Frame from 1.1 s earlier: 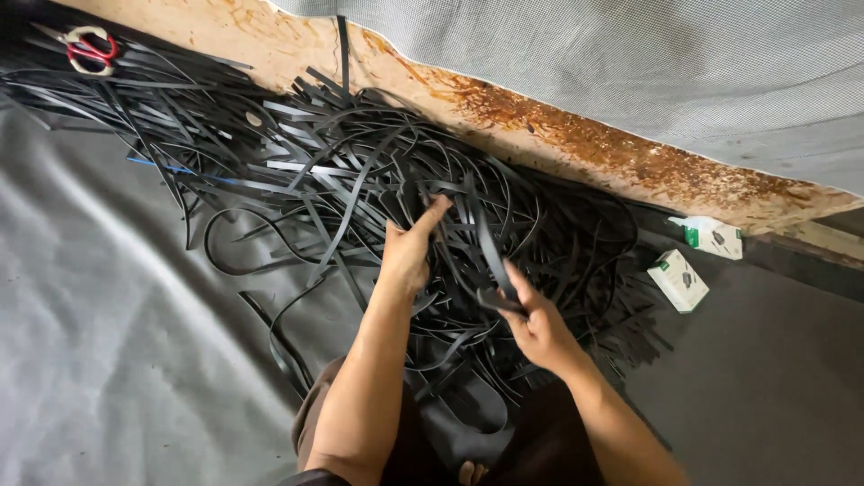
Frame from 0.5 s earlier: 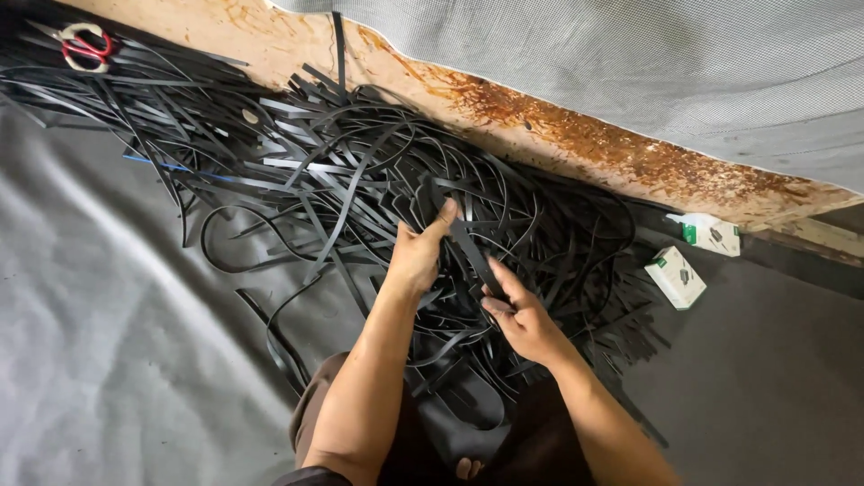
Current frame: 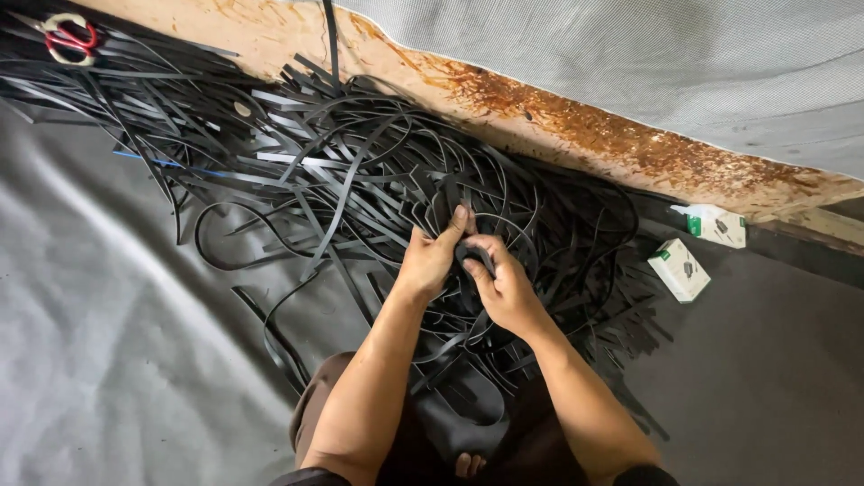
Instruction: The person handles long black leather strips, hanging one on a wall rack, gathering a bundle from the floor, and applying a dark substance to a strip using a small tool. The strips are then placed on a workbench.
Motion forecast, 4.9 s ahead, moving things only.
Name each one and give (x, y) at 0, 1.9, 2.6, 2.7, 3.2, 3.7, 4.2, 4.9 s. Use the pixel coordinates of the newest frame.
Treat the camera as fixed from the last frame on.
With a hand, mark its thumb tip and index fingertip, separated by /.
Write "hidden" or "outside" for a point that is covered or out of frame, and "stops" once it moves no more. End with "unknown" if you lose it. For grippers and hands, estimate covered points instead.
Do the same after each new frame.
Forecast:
bundle of black leather strips: (456, 250) (367, 262) (363, 267) (386, 269) (450, 228) (469, 236) (468, 256) (631, 140)
left hand: (466, 200)/(471, 216) (391, 221)/(388, 225) (374, 223)/(371, 226) (391, 220)/(388, 223) (455, 190)/(437, 182) (480, 194)/(453, 177) (466, 219)/(432, 191) outside
right hand: (465, 259)/(464, 242) (421, 256)/(422, 224) (416, 238)/(412, 209) (427, 215)/(431, 201) (465, 264)/(472, 251) (467, 321)/(457, 287) (481, 306)/(493, 313) (595, 202)/(649, 187)

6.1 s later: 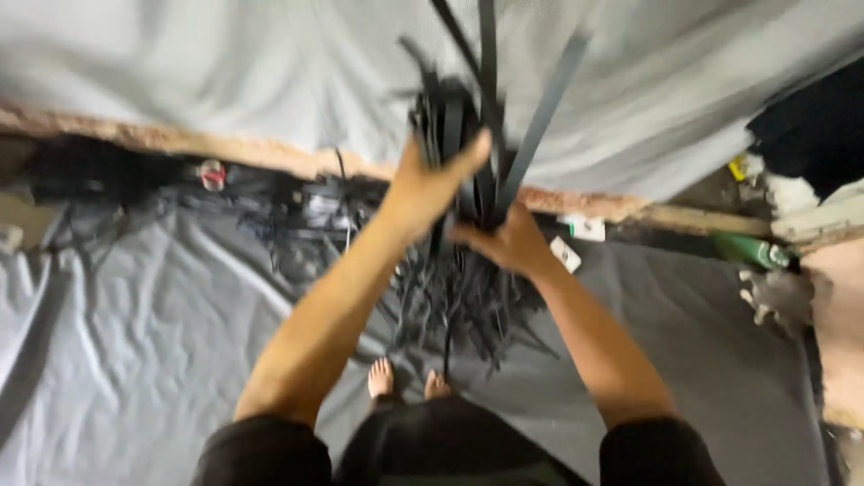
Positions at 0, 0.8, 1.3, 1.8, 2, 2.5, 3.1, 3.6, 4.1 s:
bundle of black leather strips: (466, 196) (534, 225) (570, 189) (563, 193) (544, 225) (559, 212) (575, 222) (589, 214) (567, 208)
left hand: (504, 119)/(465, 106) (576, 176)/(563, 169) (613, 167)/(621, 147) (581, 209)/(570, 137) (491, 271)/(483, 280) (471, 239)/(456, 231) (424, 238)/(424, 202) (386, 251)/(393, 257) (439, 239)/(436, 217)
right hand: (450, 227)/(460, 187) (493, 265)/(506, 237) (497, 246)/(511, 211) (532, 203)/(543, 189) (561, 176)/(568, 185) (616, 150)/(635, 153) (612, 166)/(637, 168) (669, 166)/(700, 160) (649, 149)/(668, 138)

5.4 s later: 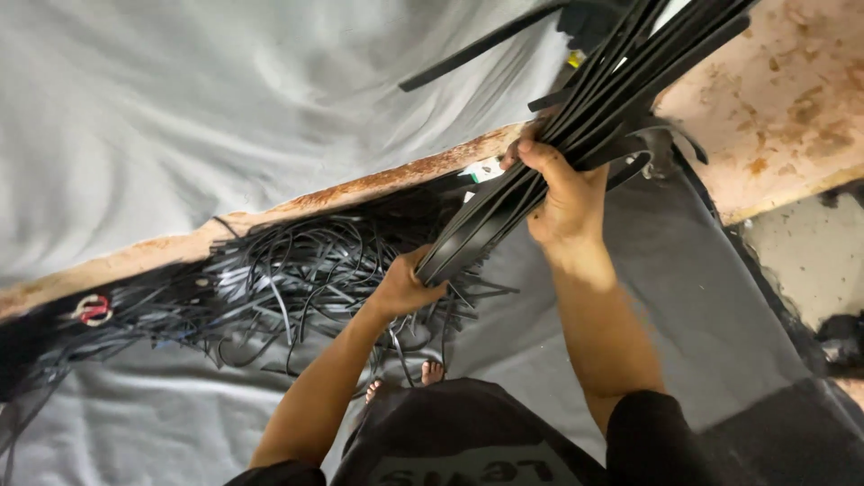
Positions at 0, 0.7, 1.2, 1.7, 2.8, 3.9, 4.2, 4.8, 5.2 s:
bundle of black leather strips: (497, 209) (503, 349) outside outside outside outside outside outside outside
left hand: (448, 288)/(451, 262) (373, 355)/(389, 346) (407, 461)/(429, 449) outside outside outside outside outside outside
right hand: (517, 143)/(544, 129) (653, 402)/(650, 388) outside outside unknown

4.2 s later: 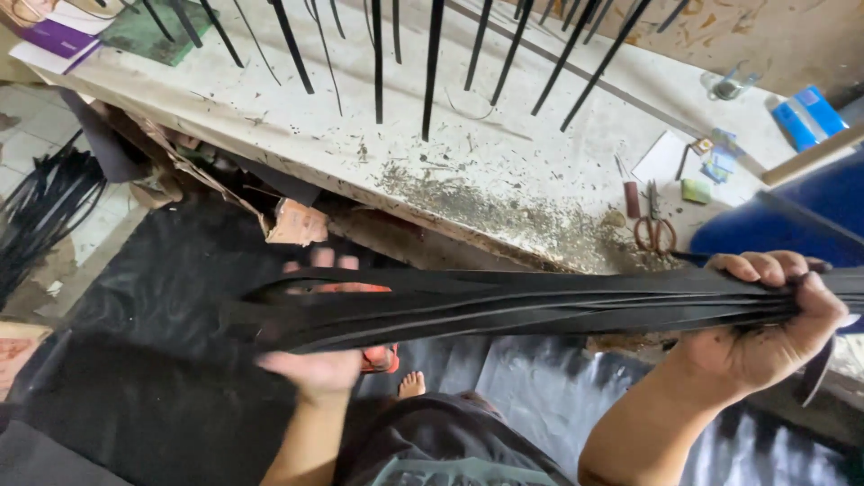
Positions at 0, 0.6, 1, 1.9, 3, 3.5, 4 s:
bundle of black leather strips: (506, 304) (417, 225) (413, 217) (412, 186) (393, 144) (406, 152) (408, 153)
left hand: (257, 363)/(296, 266) (180, 167)/(212, 150) (271, 139)/(276, 139) (309, 72)/(308, 91) (276, 57)/(274, 82) (261, 53)/(274, 78) (276, 59)/(282, 62)
right hand: (807, 280)/(814, 278) (610, 184)/(614, 187) (564, 185)/(562, 194) (519, 160)/(529, 191) (550, 132)/(549, 170) (574, 167)/(561, 186) (567, 165)/(566, 170)

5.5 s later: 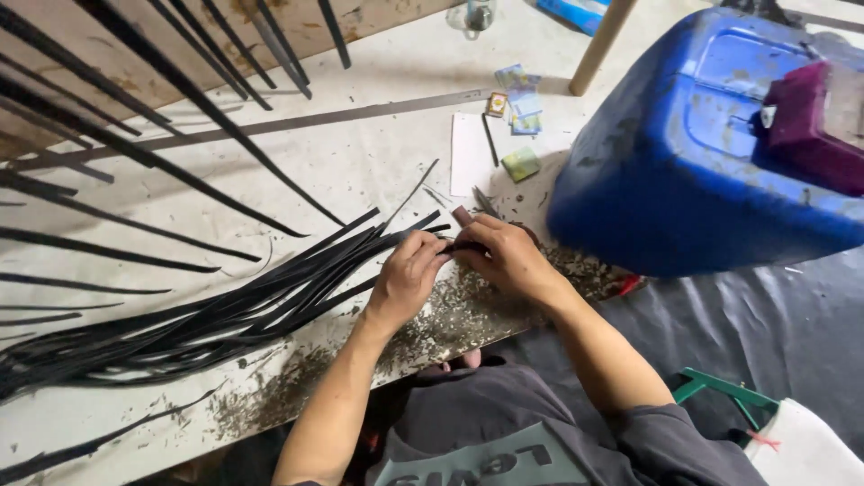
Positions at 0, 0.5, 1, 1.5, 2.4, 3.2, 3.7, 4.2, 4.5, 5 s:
single black leather strip: (448, 248) (578, 234) (791, 178) (781, 64) (824, 52) (831, 48) (837, 47) (842, 49) stops
left hand: (446, 256)/(447, 245) (571, 249)/(594, 218) (755, 177)/(770, 173) (810, 92)/(803, 102) (849, 79)/(838, 74) (852, 81)/(851, 72) stops
right hand: (455, 250)/(458, 241) (591, 243)/(596, 234) (863, 204)/outside outside (847, 136)/outside (844, 131)/outside (840, 133)/(861, 57) (836, 137)/(859, 58) stops

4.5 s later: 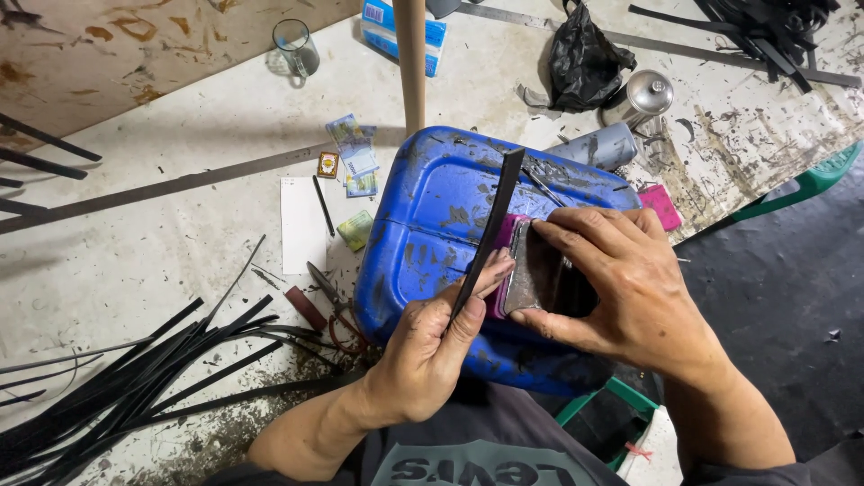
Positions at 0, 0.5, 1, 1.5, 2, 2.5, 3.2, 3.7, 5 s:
single black leather strip: (485, 248) (489, 249) (479, 239) (474, 238) (474, 247) (487, 249) (464, 240) (452, 243) (466, 252)
right hand: (514, 320)/(534, 227) (513, 321)/(533, 227) (514, 318)/(532, 225) (518, 318)/(536, 223) (513, 316)/(536, 226) (510, 316)/(535, 225) (566, 350)/(591, 228) (594, 343)/(612, 247) (598, 343)/(610, 249)

